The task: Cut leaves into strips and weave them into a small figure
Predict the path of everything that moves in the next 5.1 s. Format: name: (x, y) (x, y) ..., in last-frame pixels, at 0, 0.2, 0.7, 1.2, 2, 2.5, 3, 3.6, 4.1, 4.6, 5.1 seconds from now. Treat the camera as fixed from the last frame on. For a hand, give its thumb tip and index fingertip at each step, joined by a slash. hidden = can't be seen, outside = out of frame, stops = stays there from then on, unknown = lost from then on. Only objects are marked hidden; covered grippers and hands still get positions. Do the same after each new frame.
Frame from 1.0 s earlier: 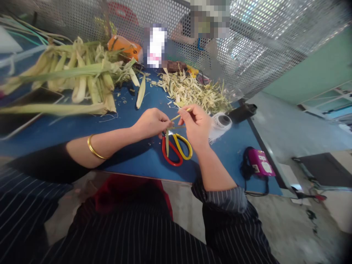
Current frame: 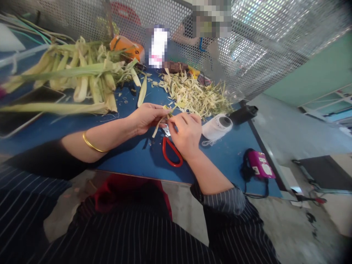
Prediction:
woven green leaf strips: (167, 114) (165, 112) (169, 116) (172, 117) (165, 112) (174, 119) (170, 114) (169, 112) (171, 115) (171, 121) (173, 129)
left hand: (171, 112)/(170, 114) (171, 113)/(171, 115) (171, 117)/(174, 116) (174, 117)/(176, 117) (169, 114)/(166, 112) (175, 122)/(175, 121) (172, 115)/(169, 112) (170, 115)/(168, 112) (173, 118)/(170, 114) (174, 122)/(172, 120) (172, 130)/(177, 129)
right hand: (172, 121)/(169, 124) (163, 126)/(159, 123) (177, 115)/(176, 118) (175, 114)/(175, 118) (172, 119)/(168, 118) (179, 115)/(177, 119) (178, 116)/(179, 118) (178, 115)/(175, 113) (176, 118)/(175, 126) (175, 118)/(176, 126) (175, 119)/(176, 122)

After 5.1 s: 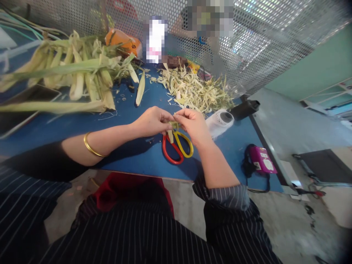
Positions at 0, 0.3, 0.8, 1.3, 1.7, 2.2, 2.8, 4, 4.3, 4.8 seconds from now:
woven green leaf strips: (173, 126) (175, 131) (176, 134) (171, 119) (170, 114) (168, 108) (167, 106) (167, 106) (168, 109) (171, 121)
left hand: (171, 128)/(177, 126) (174, 136)/(179, 137) (181, 140)/(171, 143) (176, 119)/(169, 124) (174, 114)/(169, 119) (176, 110)/(171, 113) (170, 107)/(169, 106) (170, 106)/(167, 107) (172, 107)/(170, 109) (176, 120)/(176, 124)
right hand: (175, 116)/(176, 119) (180, 110)/(181, 116) (176, 111)/(178, 117) (176, 111)/(179, 117) (185, 108)/(185, 109) (163, 118)/(162, 126) (164, 124)/(167, 132) (179, 112)/(179, 123) (177, 111)/(174, 117) (176, 111)/(175, 116)

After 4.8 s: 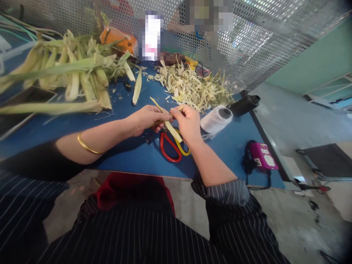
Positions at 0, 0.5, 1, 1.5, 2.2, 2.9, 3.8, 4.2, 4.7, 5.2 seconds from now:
woven green leaf strips: (168, 119) (172, 117) (173, 125) (170, 123) (172, 129) (166, 103) (165, 106) (167, 109) (164, 104) (166, 108)
left hand: (173, 118)/(173, 122) (176, 115)/(171, 122) (175, 126)/(170, 132) (175, 119)/(168, 130) (175, 131)/(166, 138) (171, 108)/(172, 101) (168, 111)/(167, 112) (170, 109)/(166, 116) (167, 96)/(167, 111) (170, 108)/(168, 111)
right hand: (173, 109)/(172, 114) (179, 101)/(177, 108) (184, 97)/(181, 112) (180, 100)/(177, 105) (173, 109)/(178, 118) (164, 114)/(166, 120) (171, 110)/(172, 110) (169, 115)/(171, 125) (170, 112)/(171, 121) (168, 115)/(169, 121)

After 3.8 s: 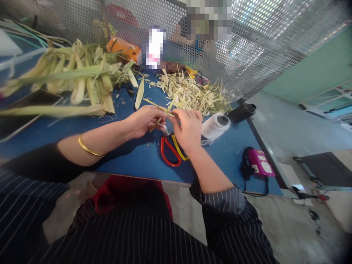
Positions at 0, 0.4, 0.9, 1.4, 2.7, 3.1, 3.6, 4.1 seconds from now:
woven green leaf strips: (166, 112) (168, 115) (165, 110) (167, 113) (169, 124) (169, 130) (173, 131) (166, 115)
left hand: (169, 117)/(168, 118) (171, 115)/(167, 122) (169, 102)/(168, 117) (171, 114)/(169, 117) (174, 123)/(173, 127) (174, 132)/(165, 138) (176, 132)/(168, 139) (171, 117)/(167, 121)
right hand: (172, 116)/(173, 116) (170, 120)/(172, 130) (171, 118)/(171, 126) (169, 121)/(169, 126) (179, 110)/(179, 113) (168, 120)/(170, 125) (175, 115)/(178, 122) (170, 118)/(173, 126)

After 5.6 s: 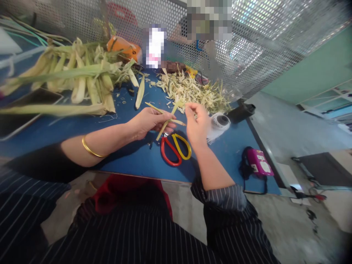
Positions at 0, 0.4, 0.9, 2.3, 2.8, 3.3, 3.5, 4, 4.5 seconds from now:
woven green leaf strips: (169, 119) (169, 109) (169, 112) (167, 115) (165, 116) (165, 116) (166, 114) (165, 115) (169, 113)
left hand: (175, 115)/(176, 118) (170, 114)/(171, 107) (173, 114)/(171, 110) (167, 112)/(166, 113) (172, 118)/(170, 117) (170, 118)/(168, 117) (171, 115)/(171, 115) (172, 116)/(166, 114) (170, 115)/(174, 113)
right hand: (187, 109)/(185, 112) (166, 120)/(167, 124) (166, 123)/(169, 131) (172, 119)/(173, 126) (170, 120)/(171, 125) (171, 120)/(172, 125) (171, 118)/(173, 124) (170, 119)/(168, 120) (173, 117)/(170, 122)

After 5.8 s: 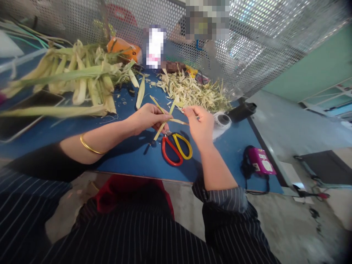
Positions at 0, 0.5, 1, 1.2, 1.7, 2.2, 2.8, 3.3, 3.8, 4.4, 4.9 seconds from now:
woven green leaf strips: (169, 118) (170, 129) (173, 136) (173, 135) (173, 109) (170, 113) (169, 113) (165, 111) (171, 120) (166, 119) (168, 116)
left hand: (174, 119)/(173, 122) (175, 130)/(174, 134) (178, 138)/(172, 145) (176, 135)/(173, 142) (160, 87)/(167, 106) (172, 113)/(173, 109) (172, 120)/(173, 116) (169, 110)/(167, 110) (169, 124)/(171, 125) (165, 117)/(162, 126) (170, 116)/(170, 123)
right hand: (186, 108)/(183, 113) (194, 106)/(190, 111) (171, 119)/(173, 123) (186, 111)/(183, 111) (182, 112)/(180, 118) (174, 116)/(173, 123) (174, 118)/(172, 123) (170, 121)/(171, 128) (178, 116)/(180, 112) (178, 118)/(174, 119) (174, 120)/(172, 124)

